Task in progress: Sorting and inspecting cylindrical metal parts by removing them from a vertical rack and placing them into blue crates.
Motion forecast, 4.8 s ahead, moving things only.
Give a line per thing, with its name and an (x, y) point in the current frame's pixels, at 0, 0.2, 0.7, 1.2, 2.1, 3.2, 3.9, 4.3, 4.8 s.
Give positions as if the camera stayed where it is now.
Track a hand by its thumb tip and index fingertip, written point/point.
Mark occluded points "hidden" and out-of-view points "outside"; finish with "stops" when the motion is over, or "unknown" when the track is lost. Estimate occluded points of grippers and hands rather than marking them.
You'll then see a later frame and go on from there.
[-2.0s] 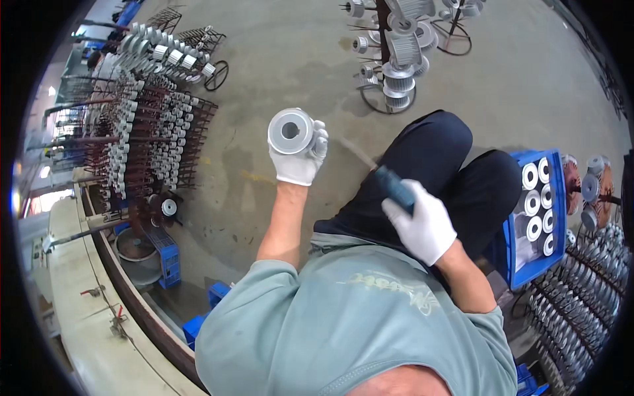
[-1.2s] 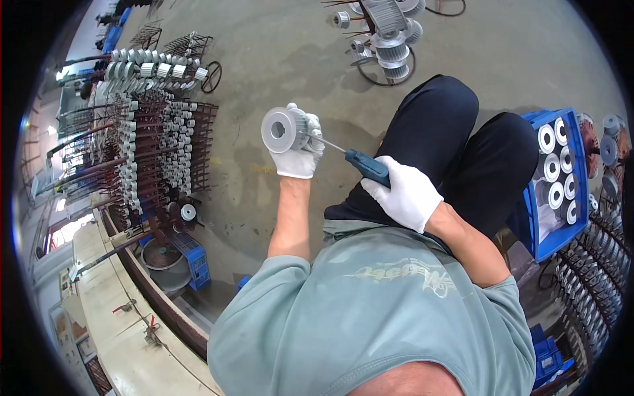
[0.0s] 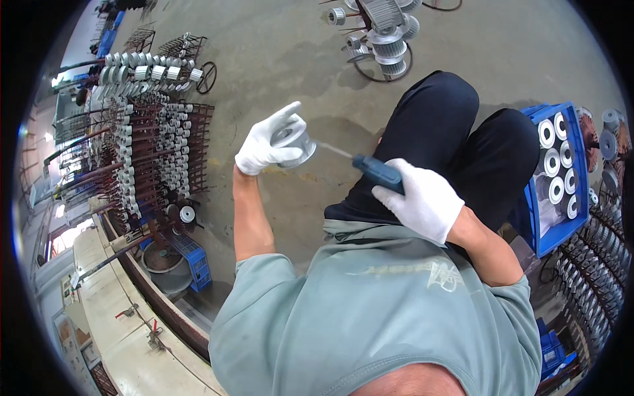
blue air gun with thin metal nozzle: (379, 173) (385, 166) (391, 188) (407, 187) (425, 202) stops
silver toothed metal pulley: (294, 145) (297, 136) (285, 126) (325, 85) (551, 215) (560, 217) stops
left hand: (298, 158)/(302, 113) (301, 143)/(305, 101) (254, 116)/(269, 96) (308, 70)/(349, 50) (443, 123)/(450, 118) outside outside outside outside
right hand: (384, 196)/(389, 185) (388, 199)/(392, 188) (399, 206)/(400, 188) (406, 194)/(428, 165) (548, 215)/(557, 216) (462, 41)/(483, 2) outside outside outside

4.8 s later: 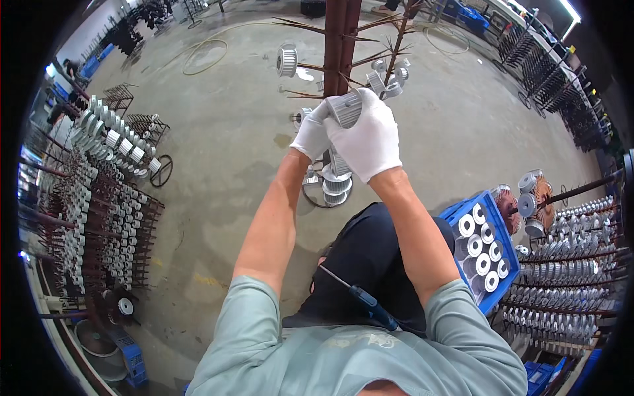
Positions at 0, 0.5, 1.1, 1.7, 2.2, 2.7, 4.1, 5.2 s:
blue air gun with thin metal nozzle: (371, 305) (371, 305) (371, 305) (371, 300) (309, 297) (313, 296) (318, 292) (345, 299)
silver toothed metal pulley: (346, 110) (405, 172) (385, 223) (256, 251) (248, 256) (251, 257) (244, 256) (239, 254)
left hand: (340, 114)/(347, 98) (339, 118)/(350, 104) (347, 214)/(348, 193) (240, 243)/(245, 227) (234, 246)/(230, 232) (236, 243)/(235, 230) (239, 259)/(228, 229) (228, 249)/(247, 240)
right hand: (340, 124)/(355, 94) (421, 164)/(422, 148) (399, 223)/(384, 205) (363, 320)/(363, 306) (320, 312)/(326, 307) (324, 310)/(329, 306) (327, 311)/(333, 308) (354, 302)/(355, 298)

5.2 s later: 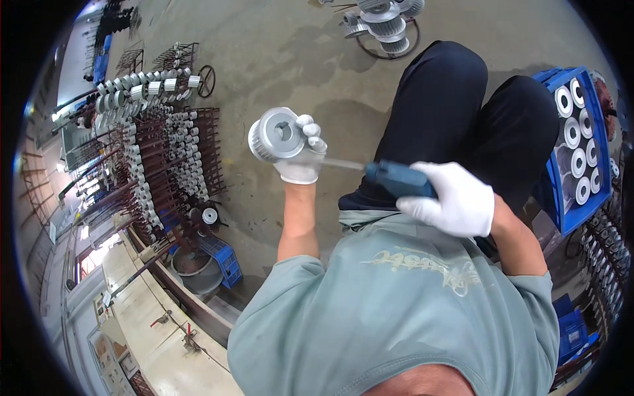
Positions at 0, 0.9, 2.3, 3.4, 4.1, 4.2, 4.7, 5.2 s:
blue air gun with thin metal nozzle: (400, 179) hidden (443, 192) stops
silver toothed metal pulley: (276, 136) (346, 117) (535, 111) (531, 108) (537, 112) (537, 110) (553, 115) (553, 115)
left hand: (270, 131)/(287, 115) (369, 106)/(387, 82) (400, 90)/(417, 90) (394, 82)/(409, 83) (400, 68)/(411, 63) (362, 52)/(371, 45) outside outside
right hand: (414, 184)/(417, 177) (405, 175)/(419, 109) (536, 111)/(533, 119) (537, 110)/(536, 109) (542, 117)/(539, 115) (544, 117)/(543, 115) (389, 19)/outside outside

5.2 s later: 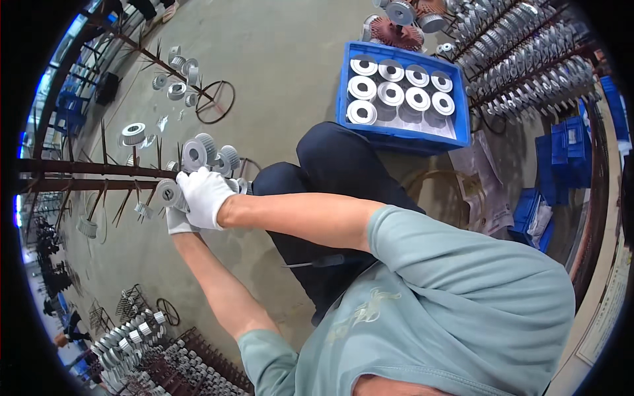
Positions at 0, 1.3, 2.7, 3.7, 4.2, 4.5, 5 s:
blue air gun with thin metal nozzle: (335, 260) (335, 260) (313, 289) (314, 279) (325, 275) (344, 254) (346, 256)
silver toothed metal pulley: (184, 196) (256, 260) (247, 298) (236, 306) (234, 307) (231, 303) (243, 283)
left hand: (175, 187)/(181, 175) (268, 262)/(248, 241) (254, 302)/(238, 289) (231, 305)/(229, 284) (232, 305)/(232, 281) (230, 302)/(231, 278) (255, 262)/(262, 239)
right hand: (189, 205)/(190, 184) (297, 233)/(274, 214) (333, 292)/(325, 282) (335, 282)/(325, 275) (340, 277)/(330, 266) (357, 261)/(344, 245) (239, 283)/(216, 249)

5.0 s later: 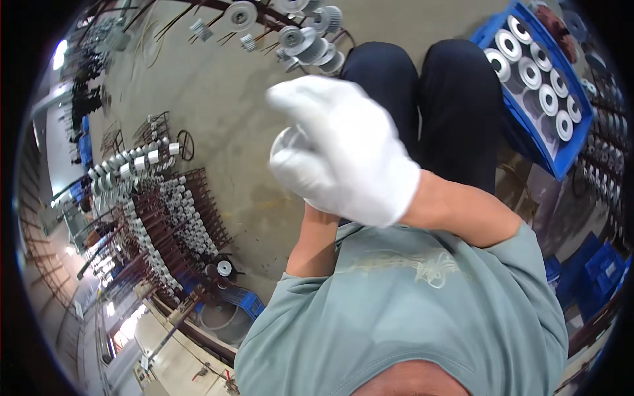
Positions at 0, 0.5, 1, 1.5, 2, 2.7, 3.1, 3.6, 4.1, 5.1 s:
silver toothed metal pulley: (285, 148) (307, 157) (329, 165) (324, 178) (374, 132) (430, 133) (429, 137) (428, 140) (527, 120) (509, 93)
left hand: (308, 131)/(331, 112) (317, 142)/(339, 125) (321, 157)/(346, 156) (326, 183)/(330, 124) (374, 143)/(394, 118) (398, 133)/(407, 106) (396, 137)/(406, 112) (387, 119)/(408, 106) (432, 136)/(447, 117) unknown
right hand: (284, 146)/(279, 93) (273, 145)/(285, 109) (367, 102)/(373, 65) (324, 226)/(311, 158) (384, 176)/(392, 110) (410, 171)/(461, 94) unknown

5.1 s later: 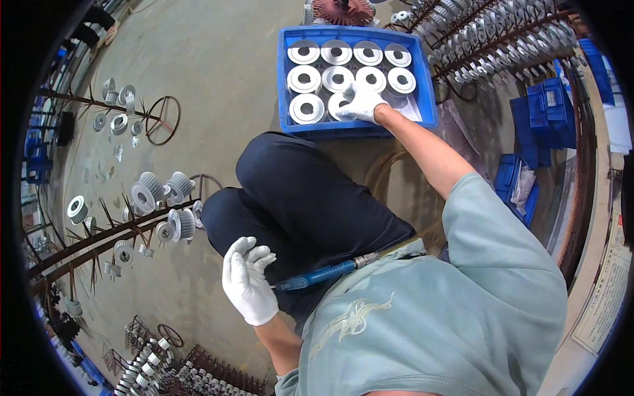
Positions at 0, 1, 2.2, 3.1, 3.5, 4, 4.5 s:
right hand: (340, 112)/(348, 94) (339, 95)/(345, 91) (351, 115)/(357, 95) (314, 104)/(311, 86) (201, 224)/(188, 198) (188, 239)/(182, 224) (188, 236)/(184, 228)

